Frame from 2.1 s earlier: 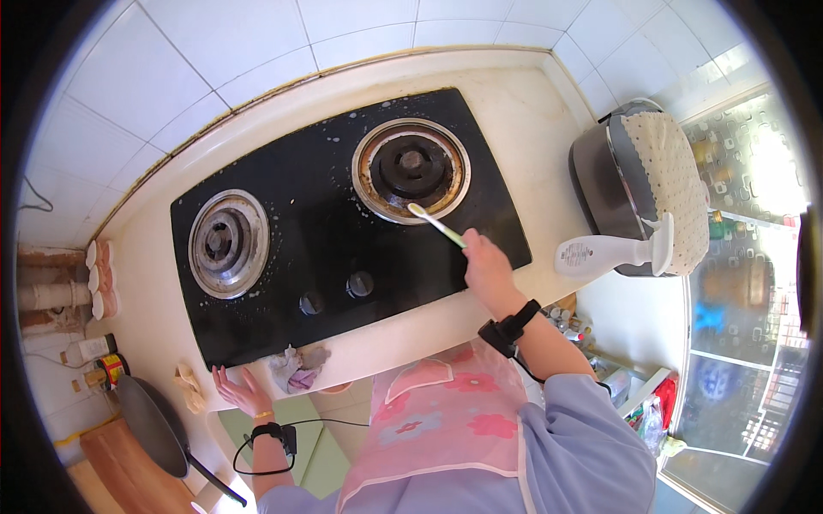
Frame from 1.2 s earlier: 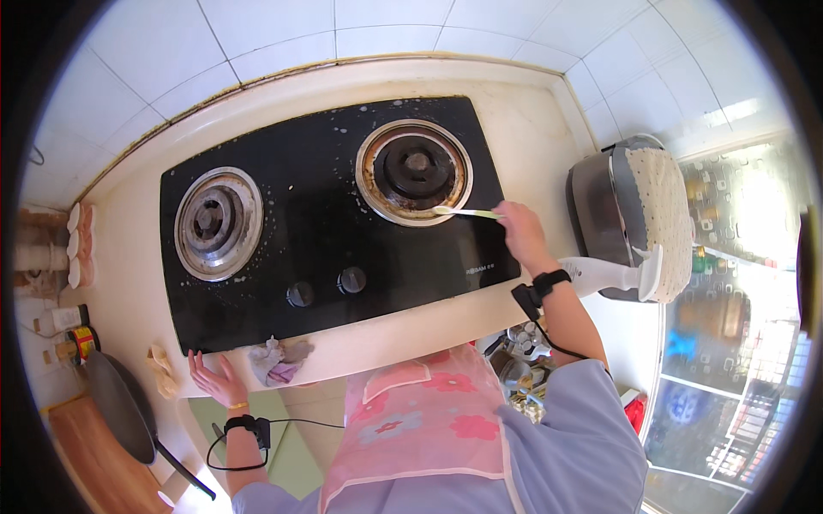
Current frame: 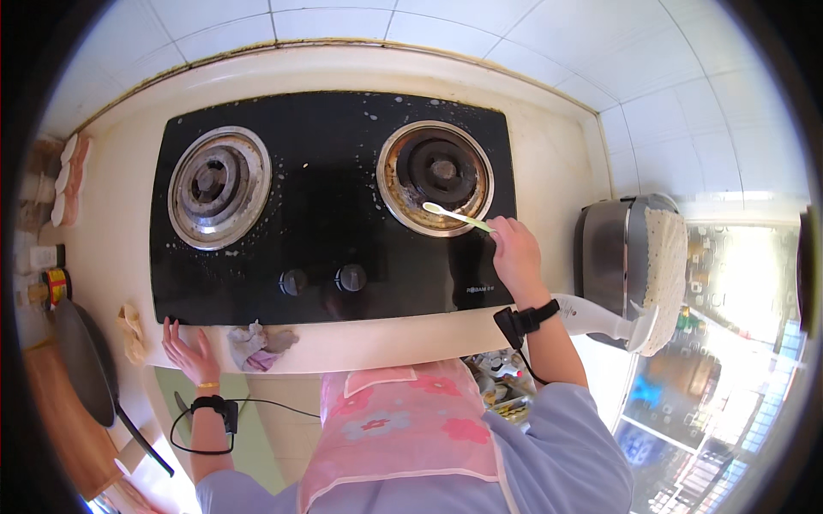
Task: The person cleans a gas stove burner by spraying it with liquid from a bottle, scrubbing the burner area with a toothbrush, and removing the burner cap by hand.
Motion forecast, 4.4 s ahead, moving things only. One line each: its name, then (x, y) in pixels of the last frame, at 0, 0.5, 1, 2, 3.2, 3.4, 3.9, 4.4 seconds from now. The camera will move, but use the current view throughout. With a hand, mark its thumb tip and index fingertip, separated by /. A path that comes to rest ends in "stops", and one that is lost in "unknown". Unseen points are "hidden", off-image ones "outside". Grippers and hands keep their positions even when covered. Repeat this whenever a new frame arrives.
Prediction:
green and white toothbrush: (462, 217) (443, 154) (435, 162) (439, 154) (435, 181) (444, 145) (437, 152) (434, 171)
right hand: (493, 231)/(488, 226) (483, 158)/(477, 156) (474, 154)/(468, 152) (476, 151)/(471, 149) (472, 167)/(467, 165) (481, 143)/(479, 144) (478, 148)/(473, 146) (471, 159)/(466, 160)

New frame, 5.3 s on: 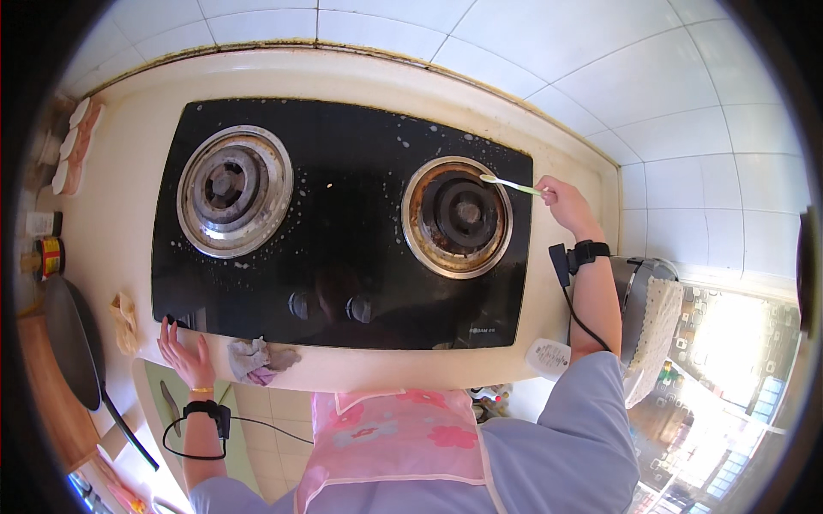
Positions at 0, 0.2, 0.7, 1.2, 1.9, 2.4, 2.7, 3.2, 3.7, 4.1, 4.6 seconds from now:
green and white toothbrush: (514, 185) (470, 176) (495, 188) (511, 234) (488, 281) (458, 286) (495, 279) (481, 276) (484, 272) (479, 256) (489, 266)
right hand: (538, 190)/(535, 189) (505, 182)/(503, 180) (519, 208)/(516, 203) (526, 260)/(526, 253) (496, 313)/(499, 307) (471, 316)/(473, 308) (506, 306)/(507, 301) (496, 303)/(500, 298) (503, 298)/(505, 293) (509, 266)/(504, 262) (516, 281)/(515, 275)

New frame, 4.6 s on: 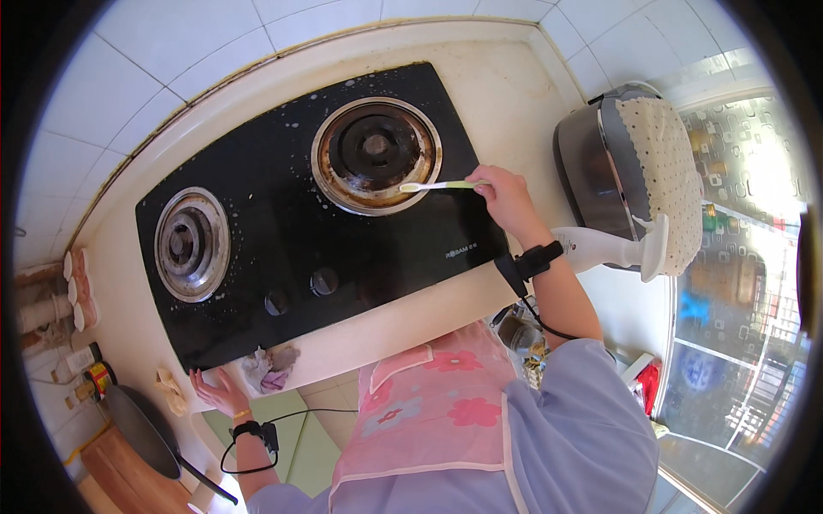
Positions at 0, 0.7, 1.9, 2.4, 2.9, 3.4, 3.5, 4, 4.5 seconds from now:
green and white toothbrush: (441, 185) (453, 136) (419, 185) (414, 196) (416, 179) (420, 164) (419, 158) (423, 151) (430, 161)
right hand: (479, 187)/(473, 180) (483, 152)/(483, 149) (412, 228)/(420, 198) (410, 246)/(419, 214) (413, 230)/(420, 196) (416, 209)/(423, 175) (414, 201)/(421, 169) (430, 188)/(426, 159) (443, 195)/(434, 170)

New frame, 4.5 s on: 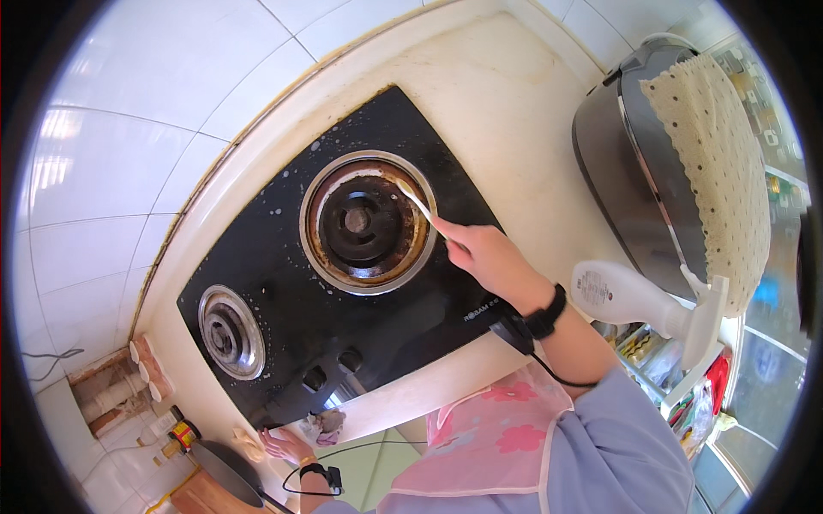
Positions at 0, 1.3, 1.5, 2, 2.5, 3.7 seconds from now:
green and white toothbrush: (426, 212) (392, 162) (407, 153) (356, 173) (348, 194) (407, 166)
right hand: (450, 248)/(433, 222) (435, 142)/(407, 153) (449, 132)/(415, 140) (376, 142)/(361, 156) (365, 160)/(351, 175) (454, 179)/(414, 169)

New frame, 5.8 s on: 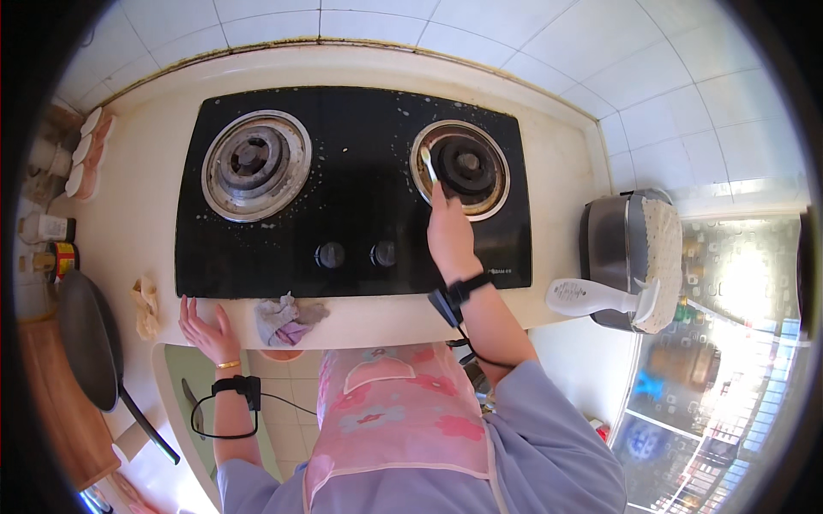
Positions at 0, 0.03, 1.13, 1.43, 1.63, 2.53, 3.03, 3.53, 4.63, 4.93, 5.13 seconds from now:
green and white toothbrush: (433, 177) (432, 187) (462, 213) (447, 202) (484, 229) (454, 207) (455, 201) (456, 206) (477, 138) stops
right hand: (441, 211)/(441, 182) (441, 225)/(441, 194) (478, 250)/(473, 225) (470, 237)/(459, 214) (506, 257)/(494, 236) (486, 236)/(473, 215) (489, 233)/(473, 211) (492, 235)/(475, 215) (495, 143)/(485, 139) stops

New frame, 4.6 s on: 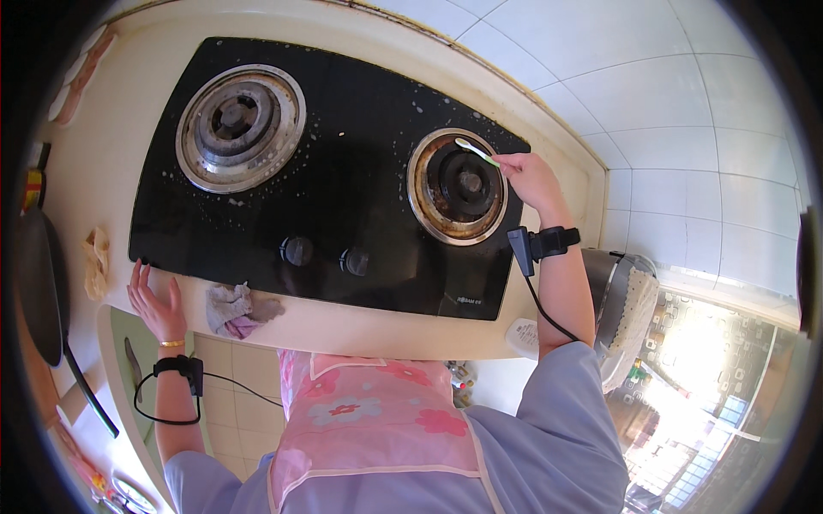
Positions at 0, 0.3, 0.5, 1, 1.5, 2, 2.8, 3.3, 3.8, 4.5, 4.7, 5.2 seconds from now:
green and white toothbrush: (486, 157) (478, 159) (481, 160) (519, 196) (510, 228) (495, 238) (491, 251) (509, 244) (508, 239) (516, 247) stops
right hand: (503, 168)/(494, 160) (500, 171)/(491, 163) (503, 173)/(494, 165) (527, 225)/(528, 208) (506, 256)/(514, 237) (495, 271)/(500, 260) (501, 281)/(494, 274) (511, 274)/(512, 267) (509, 266)/(515, 260) (475, 216)/(470, 215) stops

